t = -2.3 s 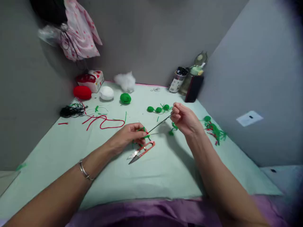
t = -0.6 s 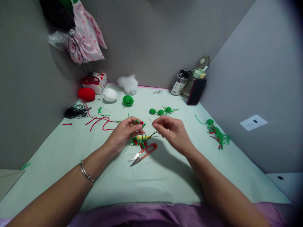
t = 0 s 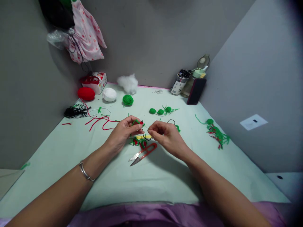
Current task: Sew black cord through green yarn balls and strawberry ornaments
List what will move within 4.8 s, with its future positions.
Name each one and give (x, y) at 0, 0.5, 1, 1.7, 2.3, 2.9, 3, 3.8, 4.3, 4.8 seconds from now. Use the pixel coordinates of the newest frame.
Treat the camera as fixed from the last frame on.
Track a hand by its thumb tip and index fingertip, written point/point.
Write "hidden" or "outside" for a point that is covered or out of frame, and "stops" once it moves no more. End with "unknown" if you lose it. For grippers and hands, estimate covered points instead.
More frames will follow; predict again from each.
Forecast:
small green and red crocheted ornament: (140, 124) (140, 125) (141, 128) (144, 128) (142, 127) (148, 132) (148, 133) (148, 135) (147, 129) (147, 128)
black cord threaded on a needle: (147, 136) (147, 137) (147, 136) (147, 135) (145, 135) (156, 131) (155, 138) (161, 128) (164, 123) (151, 135)
left hand: (144, 125)/(139, 124) (145, 127)/(140, 125) (143, 130)/(142, 128) (143, 129)/(146, 130) (140, 128)/(144, 127) (151, 134)/(149, 132) (153, 137)/(151, 134) (152, 137)/(148, 134) (149, 131)/(146, 127) (148, 127)/(146, 125)
right hand: (151, 132)/(150, 136) (151, 133)/(151, 137) (148, 131)/(149, 135) (151, 129)/(146, 122) (152, 131)/(153, 136) (161, 115)/(161, 118) (160, 116)/(161, 121) (170, 108)/(173, 113) (175, 107)/(177, 110) (151, 128)/(147, 126)

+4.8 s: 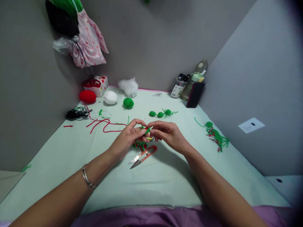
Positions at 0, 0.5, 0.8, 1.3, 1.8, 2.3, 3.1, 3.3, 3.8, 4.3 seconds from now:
small green and red crocheted ornament: (147, 131) (143, 126) (133, 120) (137, 123) (141, 125) (143, 126) (143, 126) (144, 127) (145, 129) (147, 129)
black cord threaded on a needle: (151, 138) (151, 136) (157, 121) (160, 125) (148, 128) (150, 130) (151, 129) (151, 129) (154, 135) (153, 136)
left hand: (148, 129)/(146, 127) (143, 126)/(142, 127) (134, 118)/(131, 120) (139, 122)/(136, 122) (143, 125)/(140, 125) (145, 127)/(143, 126) (145, 126)/(144, 126) (145, 127)/(144, 126) (145, 128)/(147, 128) (147, 130)/(145, 129)
right hand: (151, 131)/(147, 129) (155, 122)/(155, 125) (184, 104)/(183, 105) (183, 106)/(178, 109) (153, 130)/(149, 131) (155, 131)/(151, 133) (156, 131)/(152, 132) (156, 131)/(151, 134) (154, 129)/(153, 133) (152, 129)/(154, 132)

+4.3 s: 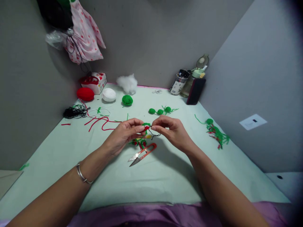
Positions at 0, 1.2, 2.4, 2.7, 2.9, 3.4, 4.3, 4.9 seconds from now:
small green and red crocheted ornament: (146, 127) (141, 133) (151, 141) (150, 141) (148, 131) (144, 126) (145, 127) (148, 129)
black cord threaded on a needle: (152, 134) hidden (166, 129) (167, 127) (165, 120) (152, 137) (148, 138) (146, 138)
left hand: (146, 127)/(144, 127) (147, 136)/(144, 134) (156, 146)/(152, 144) (155, 145)/(152, 143) (149, 132)/(150, 130) (145, 126)/(141, 124) (146, 128)/(141, 128) (146, 131)/(146, 129)
right hand: (152, 126)/(153, 130) (148, 131)/(148, 139) (176, 103)/(178, 110) (188, 99)/(192, 105) (184, 102)/(184, 104) (152, 130)/(150, 133) (151, 132)/(151, 136) (155, 125)/(149, 115)

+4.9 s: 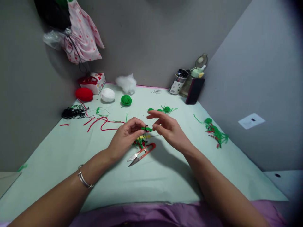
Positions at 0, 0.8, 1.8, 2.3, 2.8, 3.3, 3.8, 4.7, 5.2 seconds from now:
small green and red crocheted ornament: (147, 129) (143, 126) (150, 134) (150, 137) (146, 128) (145, 126) (138, 122) (142, 122) (144, 125)
black cord threaded on a needle: (144, 137) (145, 139) (156, 130) (162, 127) (153, 130) (150, 122) (160, 118) (149, 127) (149, 128)
left hand: (145, 130)/(145, 129) (142, 128)/(140, 127) (150, 135)/(148, 134) (151, 136)/(148, 135) (145, 128)/(144, 125) (145, 126)/(143, 129) (138, 122)/(134, 125) (142, 124)/(138, 126) (142, 126)/(140, 126)
right hand: (154, 125)/(148, 114) (145, 138)/(147, 142) (162, 111)/(163, 114) (170, 110)/(172, 110) (150, 129)/(148, 130) (152, 128)/(146, 128) (187, 101)/(186, 97) (155, 124)/(149, 126) (156, 125)/(151, 129)

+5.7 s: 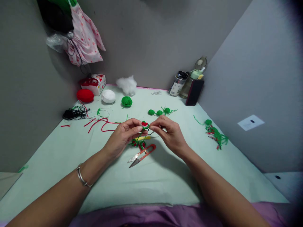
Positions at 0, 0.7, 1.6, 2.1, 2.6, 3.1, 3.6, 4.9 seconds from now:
small green and red crocheted ornament: (145, 126) (143, 130) (150, 135) (142, 126) (139, 125) (141, 125) (142, 127) (143, 130)
black cord threaded on a needle: (151, 132) (145, 137) (169, 124) (154, 129) (156, 125) (159, 127) (149, 129) (147, 132)
left hand: (144, 127)/(143, 127) (146, 131)/(143, 132) (149, 136)/(146, 137) (141, 127)/(139, 127) (140, 124)/(138, 124) (143, 126)/(141, 123) (144, 128)/(141, 127) (145, 131)/(142, 131)
right hand: (151, 127)/(150, 130) (148, 131)/(144, 132) (194, 99)/(196, 105) (161, 119)/(161, 120) (171, 111)/(170, 113) (171, 112)/(171, 115) (155, 128)/(153, 132) (154, 130)/(153, 138)

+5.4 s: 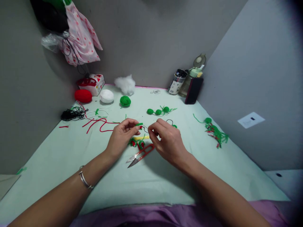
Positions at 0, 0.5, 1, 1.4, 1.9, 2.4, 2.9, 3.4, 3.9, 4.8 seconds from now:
small green and red crocheted ornament: (140, 126) (141, 127) (143, 127) (142, 127) (144, 130) (138, 132) (141, 132) (139, 129) (142, 130) (142, 131)
black cord threaded on a needle: (145, 130) (146, 131) (146, 132) (145, 133) (146, 135) (145, 131) (160, 125) (166, 120) (147, 129) (149, 132)
left hand: (141, 127)/(139, 126) (142, 129)/(140, 128) (143, 127)/(139, 126) (144, 129)/(140, 126) (145, 129)/(142, 128) (145, 136)/(140, 134) (144, 131)/(138, 129) (142, 129)/(137, 128) (143, 130)/(142, 128) (144, 132)/(142, 130)
right hand: (153, 128)/(150, 135) (152, 129)/(150, 136) (147, 126)/(148, 130) (146, 126)/(144, 128) (147, 128)/(146, 127) (145, 132)/(141, 137) (181, 106)/(178, 113) (198, 99)/(190, 110) (152, 128)/(150, 131) (154, 129)/(154, 135)

